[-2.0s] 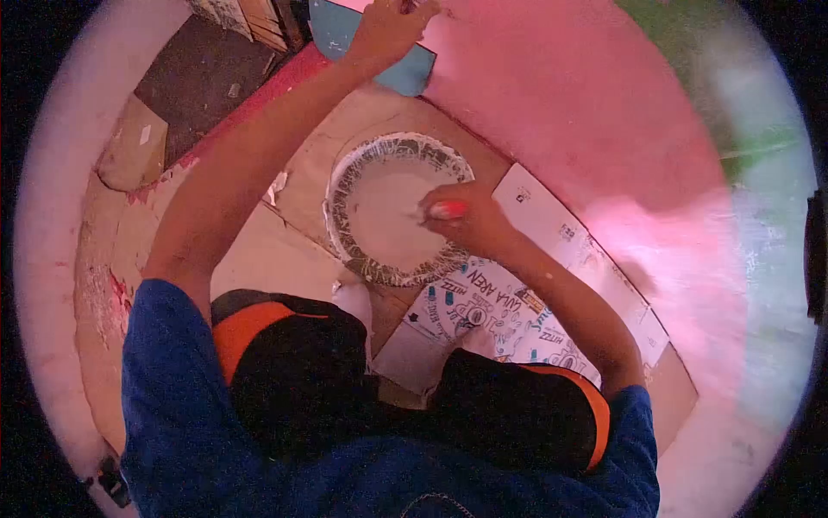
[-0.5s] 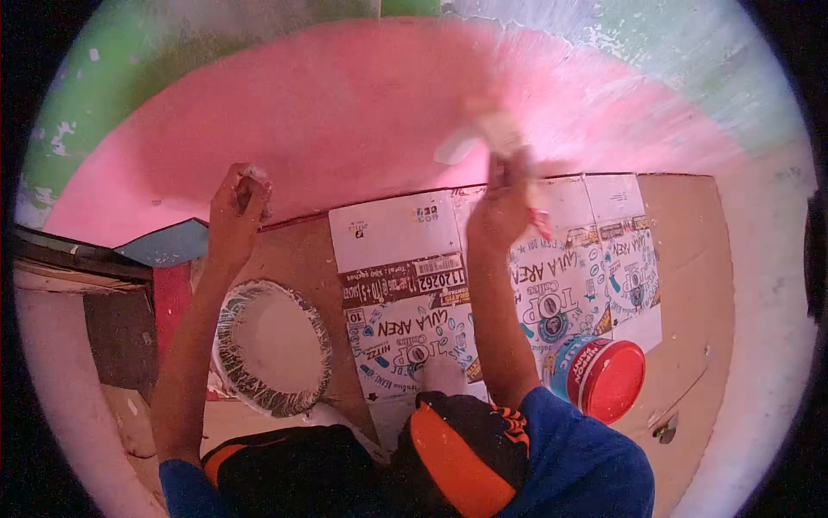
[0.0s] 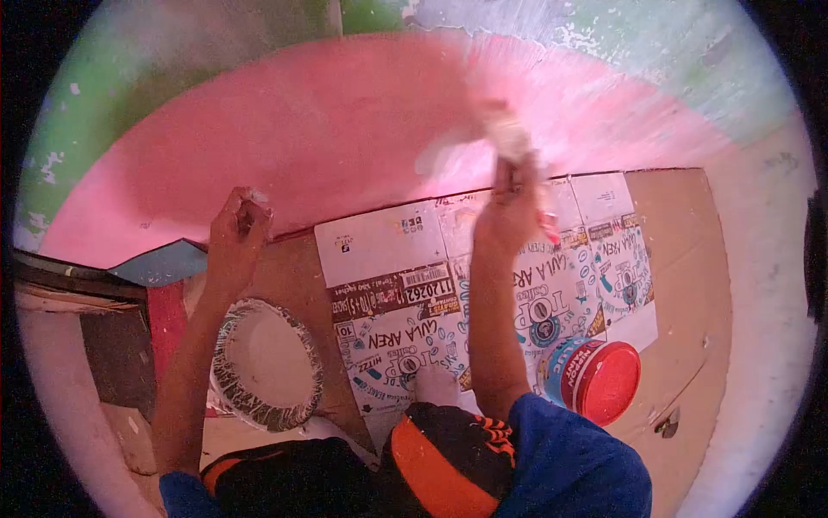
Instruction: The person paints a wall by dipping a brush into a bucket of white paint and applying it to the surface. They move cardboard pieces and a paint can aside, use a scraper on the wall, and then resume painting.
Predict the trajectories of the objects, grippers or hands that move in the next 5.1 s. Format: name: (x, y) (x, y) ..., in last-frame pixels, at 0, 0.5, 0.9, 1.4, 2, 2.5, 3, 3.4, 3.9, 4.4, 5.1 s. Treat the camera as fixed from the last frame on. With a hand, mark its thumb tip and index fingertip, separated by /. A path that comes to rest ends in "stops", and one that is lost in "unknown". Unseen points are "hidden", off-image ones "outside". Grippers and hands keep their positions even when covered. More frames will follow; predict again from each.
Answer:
paintbrush with red-tipped handle: (517, 162) (571, 123) (548, 104) (551, 83) (238, 373) (251, 318) (346, 128) (348, 114) (258, 364) (300, 347) (413, 148)
left hand: (266, 210)/(260, 198) (328, 214)/(319, 195) (306, 203)/(299, 189) (292, 210)/(287, 193) (186, 265)/(181, 256) (193, 254)/(184, 240) (228, 217)/(223, 206) (209, 232)/(204, 221) (174, 265)/(170, 259) (187, 260)/(179, 248) (221, 244)/(214, 233)
right hand: (524, 162)/(525, 148) (583, 150)/(575, 127) (567, 131)/(554, 108) (545, 119)/(542, 97) (246, 384)/(238, 376) (257, 324)/(261, 315) (342, 172)/(339, 154) (326, 146)/(327, 133) (264, 373)/(262, 367) (305, 363)/(304, 353) (407, 151)/(394, 140)

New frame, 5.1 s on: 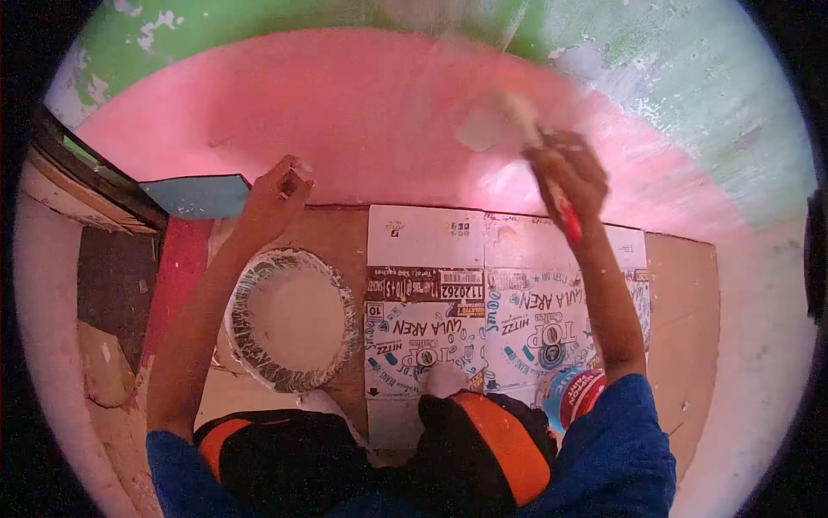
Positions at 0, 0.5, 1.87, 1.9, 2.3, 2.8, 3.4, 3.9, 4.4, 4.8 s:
paintbrush with red-tipped handle: (538, 155) (517, 140) (396, 239) (394, 241) (325, 306) (359, 265) (417, 206) (417, 220) (439, 213) (475, 243)
left hand: (310, 184)/(303, 171) (311, 191)/(305, 177) (322, 193)/(314, 175) (323, 191)/(315, 173) (278, 189)/(271, 176) (277, 195)/(272, 183) (296, 199)/(289, 187) (293, 204)/(286, 189) (303, 198)/(294, 188) (366, 183)/(374, 189)
right hand: (530, 156)/(530, 145) (497, 146)/(504, 134) (398, 242)/(389, 230) (397, 244)/(388, 235) (324, 310)/(317, 304) (358, 269)/(360, 266) (420, 193)/(422, 194) (414, 220)/(412, 214) (437, 199)/(442, 198) (477, 234)/(477, 226)

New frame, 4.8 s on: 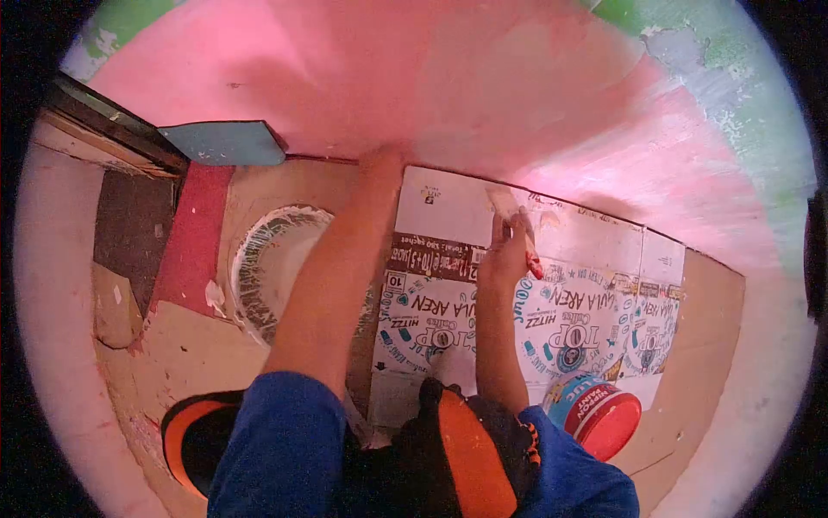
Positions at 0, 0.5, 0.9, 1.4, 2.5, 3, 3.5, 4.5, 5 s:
paintbrush with red-tipped handle: (516, 228) (524, 235) (513, 229) (574, 193) (612, 209) (577, 264) (305, 300) (585, 227) (574, 207)
left hand: (403, 142)/(411, 150) (300, 126)/(301, 131) (345, 165)/(337, 160) (354, 160)/(346, 150) (417, 199)/(417, 174) (450, 187)/(436, 175) (281, 158)/(275, 136) (342, 153)/(334, 131) (369, 161)/(361, 132)
right hand: (521, 218)/(522, 209) (528, 227)/(530, 220) (520, 223)/(517, 218) (576, 198)/(571, 186) (618, 214)/(621, 213) (596, 278)/(599, 271) (315, 300)/(311, 294) (595, 230)/(597, 232) (579, 207)/(579, 206)

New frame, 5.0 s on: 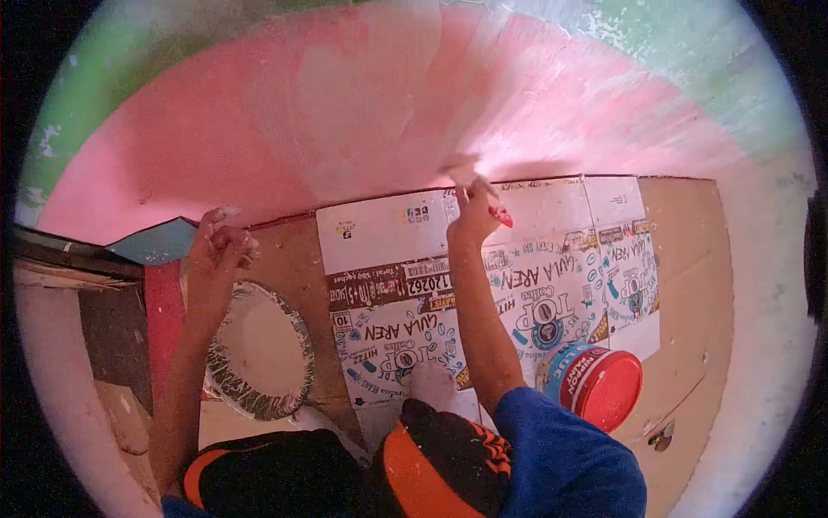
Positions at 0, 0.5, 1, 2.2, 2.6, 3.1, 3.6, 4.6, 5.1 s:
paintbrush with red-tipped handle: (479, 190) (472, 201) (472, 153) (382, 217) (238, 363) (221, 297) hidden hidden hidden
left hand: (241, 238)/(231, 213) (236, 245)/(229, 219) (242, 241)/(230, 210) (157, 283)/(148, 260) (203, 369)/(183, 354) (75, 365)/(75, 337) unknown
right hand: (483, 188)/(485, 187) (468, 197)/(473, 192) (450, 161)/(456, 148) (368, 223)/(372, 207) (247, 365)/(246, 362) (215, 286)/(217, 281) unknown

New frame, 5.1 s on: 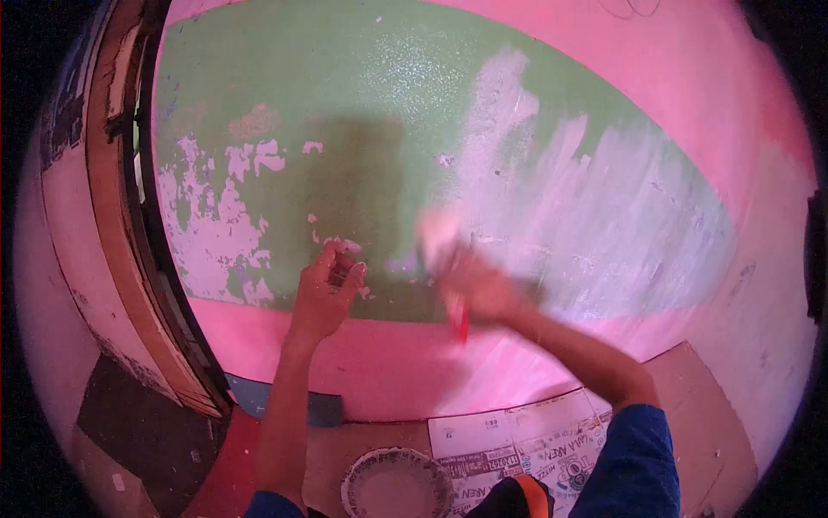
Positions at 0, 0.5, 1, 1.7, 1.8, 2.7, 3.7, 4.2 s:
paintbrush with red-tipped handle: (448, 265) (498, 238) (548, 203) (606, 195) (647, 122) (456, 426) (447, 468) (460, 472)
left hand: (359, 267)/(352, 253) (364, 260)/(358, 245) (410, 280)/(406, 260) (455, 299)/(448, 273) (462, 303)/(456, 278) (384, 391)/(383, 374) (314, 408)/(310, 388) (323, 419)/(324, 399)
right hand: (458, 280)/(449, 267) (502, 253)/(495, 245) (560, 210)/(555, 199) (604, 215)/(602, 213) (640, 138)/(640, 137) (450, 435)/(449, 431) (446, 471)/(452, 468) (471, 472)/(473, 468)

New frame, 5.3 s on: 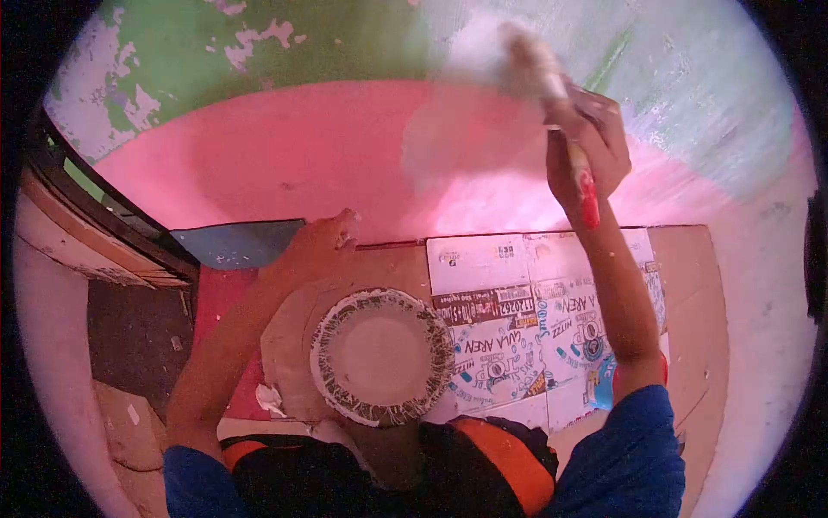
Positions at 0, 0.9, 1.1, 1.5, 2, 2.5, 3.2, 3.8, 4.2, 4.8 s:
paintbrush with red-tipped handle: (559, 117) (435, 291) (391, 347) (391, 344) (462, 346) (462, 251) (408, 260) (467, 234) (424, 243) (431, 242)
left hand: (352, 242)/(351, 221) (343, 262)/(341, 243) (340, 278)/(339, 261) (328, 280)/(326, 266) (323, 278)/(321, 269) (328, 276)/(328, 261) (336, 273)/(334, 262) (344, 267)/(343, 260) (343, 264)/(344, 254) (336, 265)/(339, 251)
right hand: (513, 146)/(511, 142) (427, 298)/(432, 294) (396, 354)/(394, 347) (391, 349)/(387, 344) (459, 350)/(456, 342) (468, 250)/(472, 241) (421, 269)/(408, 257) (448, 250)/(445, 241) (434, 244)/(424, 230) (421, 246)/(414, 238)

